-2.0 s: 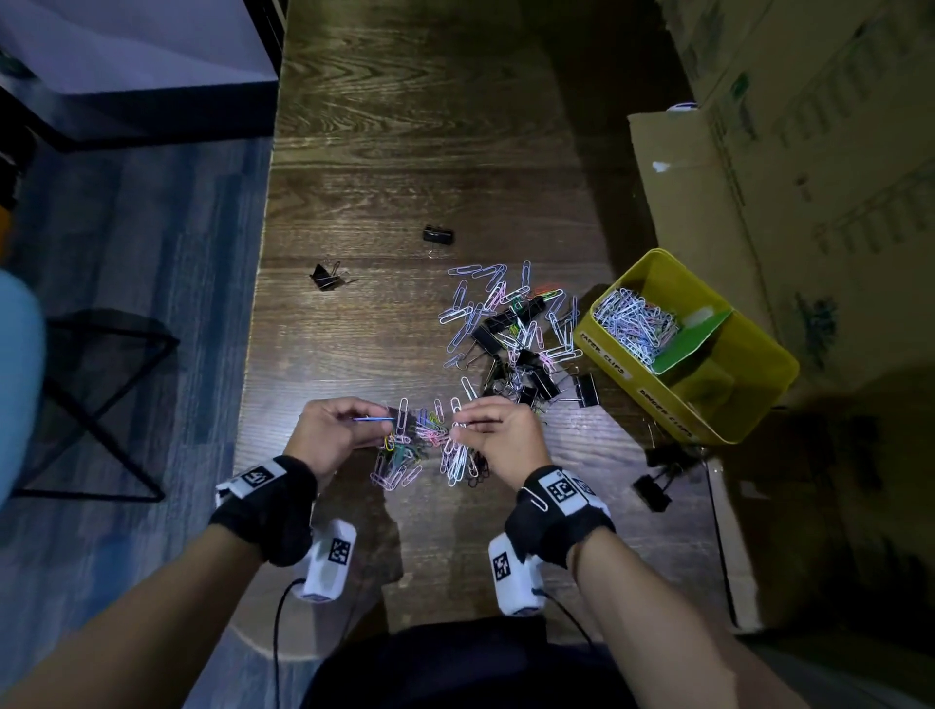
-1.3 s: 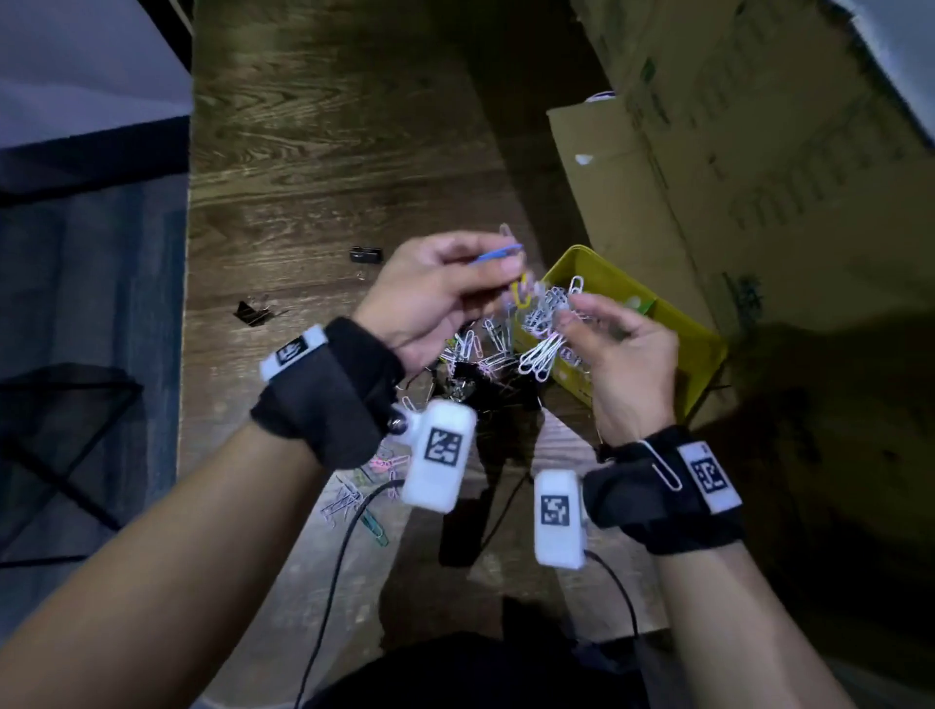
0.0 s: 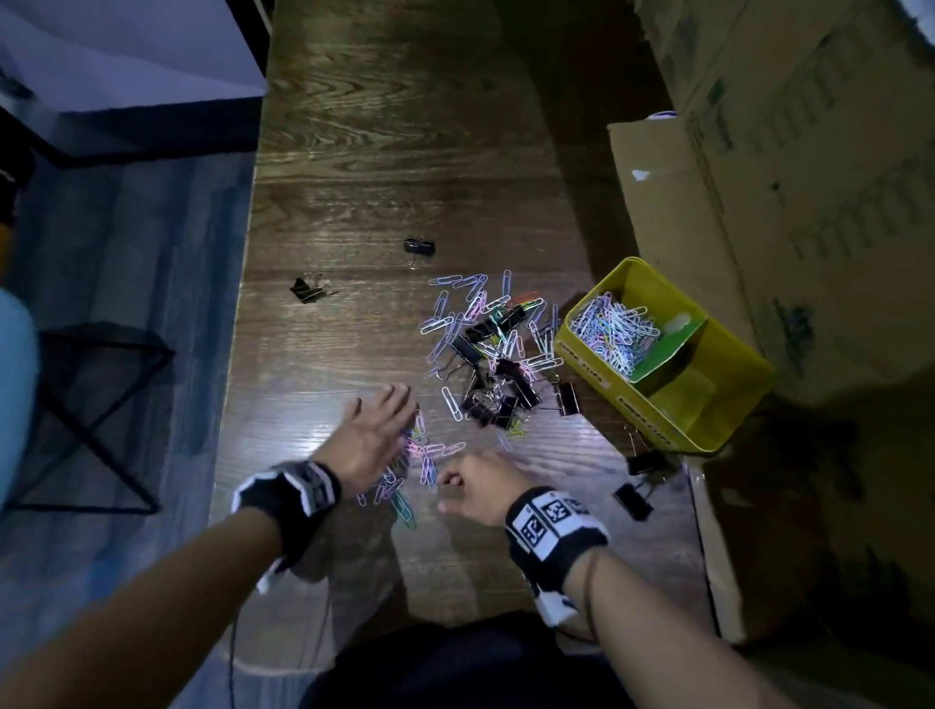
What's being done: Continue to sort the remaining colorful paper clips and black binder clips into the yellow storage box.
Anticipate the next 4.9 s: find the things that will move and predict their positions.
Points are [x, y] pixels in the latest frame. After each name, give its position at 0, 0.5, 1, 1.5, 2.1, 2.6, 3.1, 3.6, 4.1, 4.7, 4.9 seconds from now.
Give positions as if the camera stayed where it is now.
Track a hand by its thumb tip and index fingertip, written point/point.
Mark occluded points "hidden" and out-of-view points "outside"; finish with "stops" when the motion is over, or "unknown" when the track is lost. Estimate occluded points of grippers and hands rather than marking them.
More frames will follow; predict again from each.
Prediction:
bunch of colorful paper clips: [406, 468] [402, 468] [409, 457] [405, 467] [401, 478] [372, 465] [368, 471] [367, 470] [365, 470] [491, 360] [602, 305]
small bunch of pink paper clips: hidden hidden hidden hidden hidden [403, 492] [405, 490] [390, 503] [411, 501] [556, 363] [652, 310]
left hand: [405, 435]/[412, 401] [394, 526]/[395, 471] [407, 510]/[401, 419] [402, 490]/[402, 488] [395, 489]/[406, 470] [364, 484]/[372, 463] [362, 490]/[366, 469] [362, 489]/[363, 469] [361, 491]/[365, 472] [488, 385]/[489, 360] [597, 327]/[592, 308]
right hand: [441, 503]/[441, 487] [407, 538]/[431, 435] [394, 520]/[439, 415] [423, 490]/[422, 480] [423, 484]/[418, 474] [407, 498]/[412, 469] [416, 528]/[391, 455] [406, 498]/[407, 494] [416, 506]/[425, 503] [549, 382]/[553, 371] [636, 322]/[646, 319]

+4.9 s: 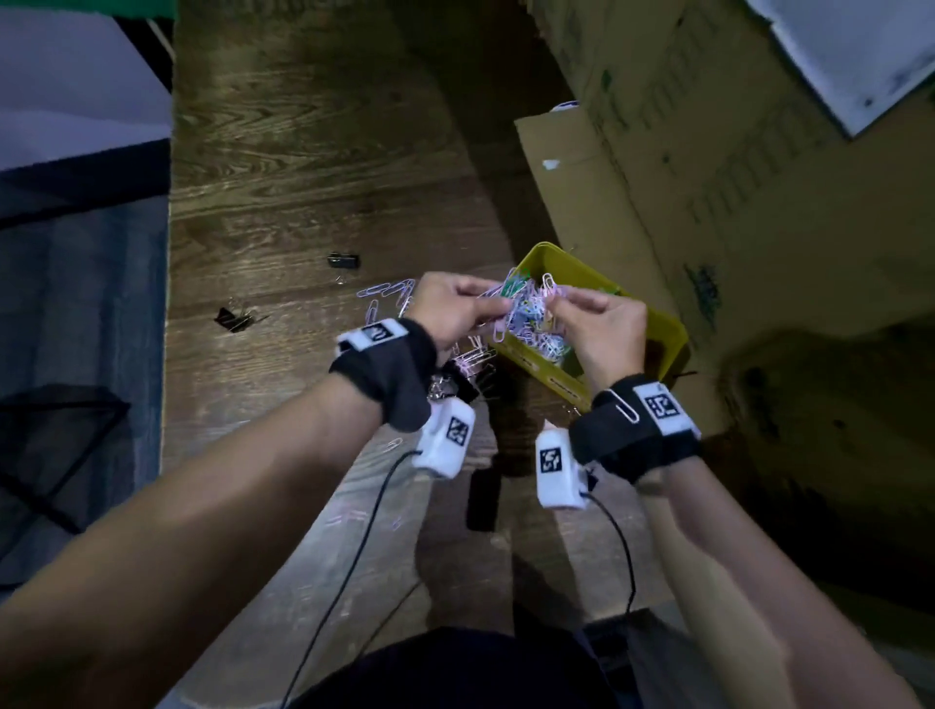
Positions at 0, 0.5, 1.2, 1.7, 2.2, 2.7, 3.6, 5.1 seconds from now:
black binder clip: hidden hidden hidden [394, 403] [310, 346] [318, 313] stops
black binder clip: hidden hidden hidden [410, 414] [328, 356] [320, 356] stops
bunch of black binder clips: [444, 396] [441, 396] [437, 395] [455, 400] [476, 397] [470, 404] hidden [534, 416]
bunch of pink and purple paper clips: hidden hidden hidden hidden [441, 377] [441, 377] [461, 411] [365, 495]
left hand: [506, 314]/[501, 296] [508, 294]/[519, 284] [426, 425]/[419, 371] [404, 415]/[406, 402] [320, 358]/[313, 338] [402, 389]/[428, 362] [454, 407]/[486, 372] [309, 516]/[332, 465]
right hand: [538, 303]/[545, 299] [547, 301]/[549, 286] [462, 420]/[427, 348] [470, 393]/[449, 384] [491, 400]/[493, 392] [456, 418]/[464, 395] [524, 435]/[500, 377] [390, 525]/[422, 457]

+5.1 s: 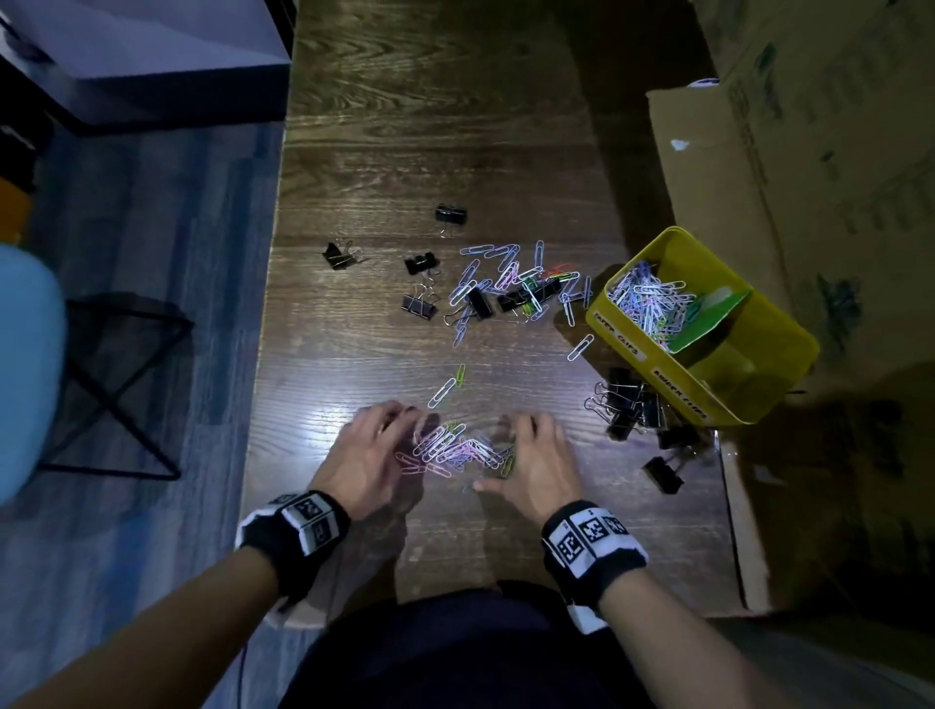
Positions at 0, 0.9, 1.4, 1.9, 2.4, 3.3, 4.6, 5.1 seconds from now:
left hand: [399, 459]/[424, 415] [438, 489]/[467, 417] [445, 481]/[460, 418] [453, 447]/[442, 453] [462, 418]/[471, 407] [591, 291]/[597, 292] [461, 467]/[453, 453] [451, 468]/[454, 456]
right hand: [471, 484]/[506, 425] [460, 481]/[472, 428] [462, 478]/[464, 439] [476, 448]/[475, 450] [488, 421]/[488, 406] [647, 284]/[651, 265] [487, 463]/[471, 445] [483, 462]/[475, 460]

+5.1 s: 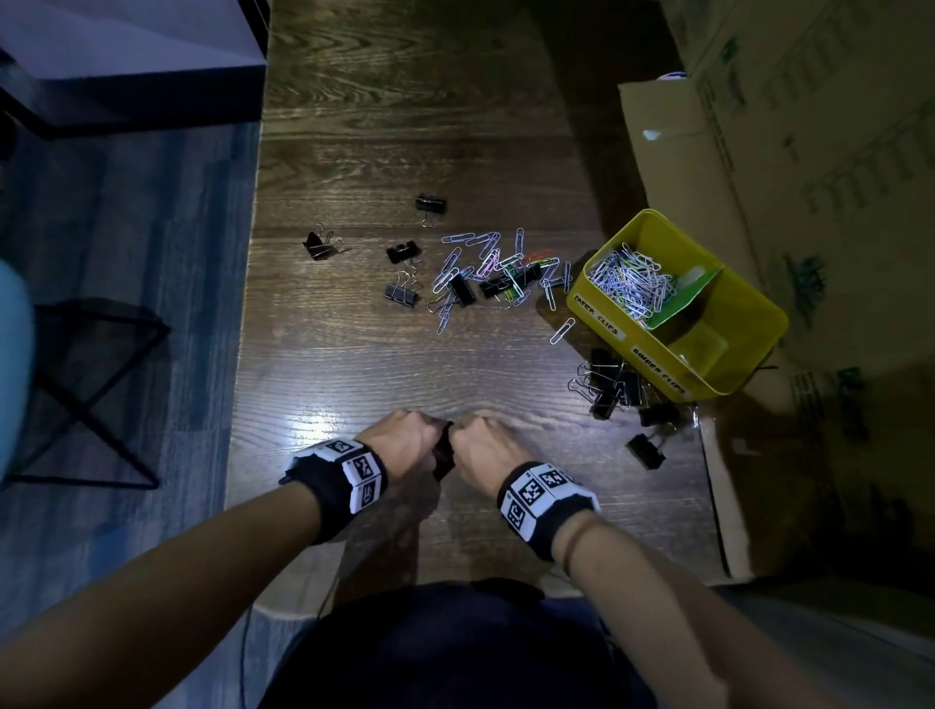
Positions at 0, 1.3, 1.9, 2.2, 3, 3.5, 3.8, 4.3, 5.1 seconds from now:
black binder clip: [462, 289] [462, 289] [462, 289] [462, 289] [462, 289] [456, 302] [452, 311] [445, 325] [359, 341]
black binder clip: [494, 285] [494, 285] [494, 285] [494, 285] [494, 285] [494, 283] [498, 284] [467, 311] [401, 344]
black binder clip: [527, 273] [527, 273] [527, 273] [527, 273] [527, 273] [521, 279] [531, 302] [549, 342] [581, 389]
left hand: [438, 451]/[441, 441] [618, 257]/[614, 266] [494, 375]/[489, 382] [372, 487]/[386, 474] [474, 428]/[487, 411] [483, 308]/[488, 266] [491, 294]/[500, 276] [449, 322]/[453, 318] [464, 426]/[476, 427]
right hand: [469, 445]/[462, 444] [659, 260]/[664, 263] [524, 385]/[525, 377] [414, 591]/[405, 578] [492, 444]/[508, 446] [531, 306]/[523, 267] [539, 283]/[525, 260] [561, 334]/[555, 330] [495, 427]/[488, 427]

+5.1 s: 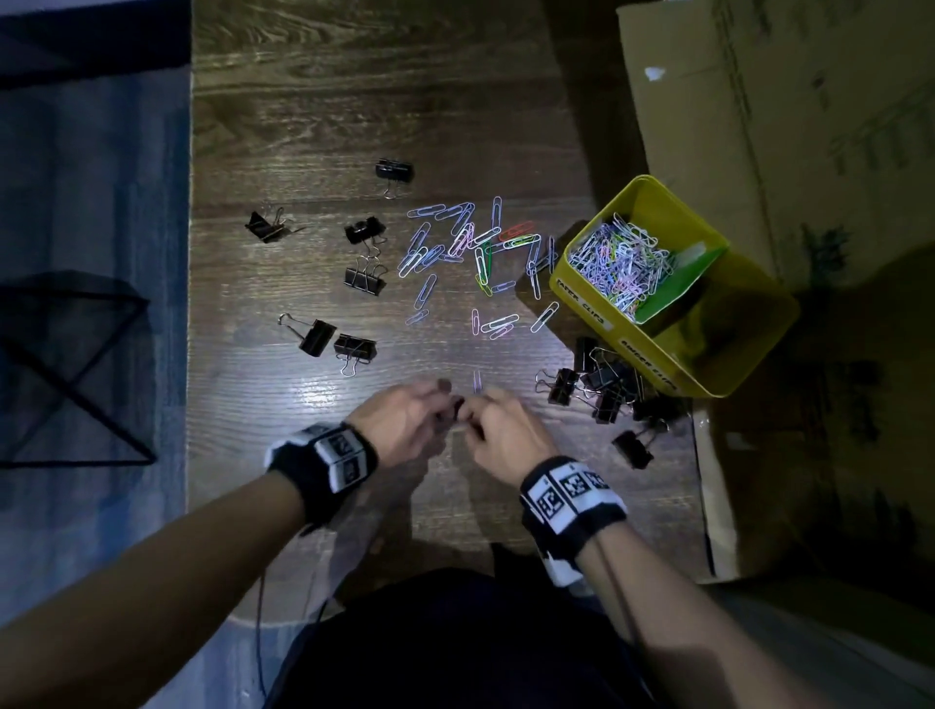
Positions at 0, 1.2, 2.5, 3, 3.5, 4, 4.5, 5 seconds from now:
bunch of mixed-color paper clips: [472, 251] [473, 286] [487, 314] [489, 316] [488, 326] [478, 328] [513, 272] [645, 228]
left hand: [433, 431]/[448, 430] [478, 242]/[488, 202] [436, 350]/[464, 296] [468, 339]/[475, 278] [472, 349]/[488, 296] [455, 326]/[466, 319] [493, 287]/[493, 261] [648, 247]/[651, 233]
right hand: [468, 430]/[462, 428] [480, 303]/[509, 246] [502, 359]/[529, 288] [518, 353]/[519, 291] [499, 340]/[504, 301] [523, 331]/[509, 326] [539, 285]/[546, 265] [652, 230]/[656, 219]

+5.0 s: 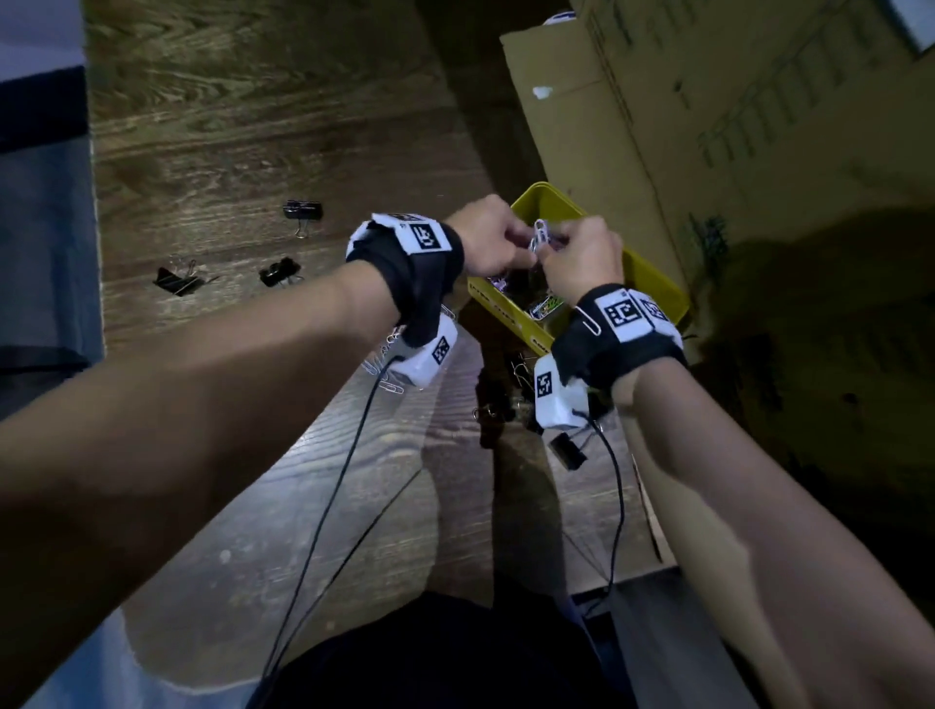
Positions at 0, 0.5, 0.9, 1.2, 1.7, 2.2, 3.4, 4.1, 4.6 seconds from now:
left hand: [538, 256]/[542, 242] [400, 333]/[451, 301] [364, 381]/[399, 320] [382, 375]/[402, 343] [376, 385]/[387, 372] [381, 378]/[380, 367] [387, 286]/[412, 275] [365, 406]/[377, 379] [385, 416]/[388, 382]
right hand: [542, 239]/[547, 228] [439, 331]/[431, 316] [415, 381]/[426, 330] [421, 379]/[414, 360] [427, 392]/[417, 383] [418, 371]/[426, 377] [452, 298]/[441, 276] [421, 401]/[418, 405] [419, 376]/[408, 368]

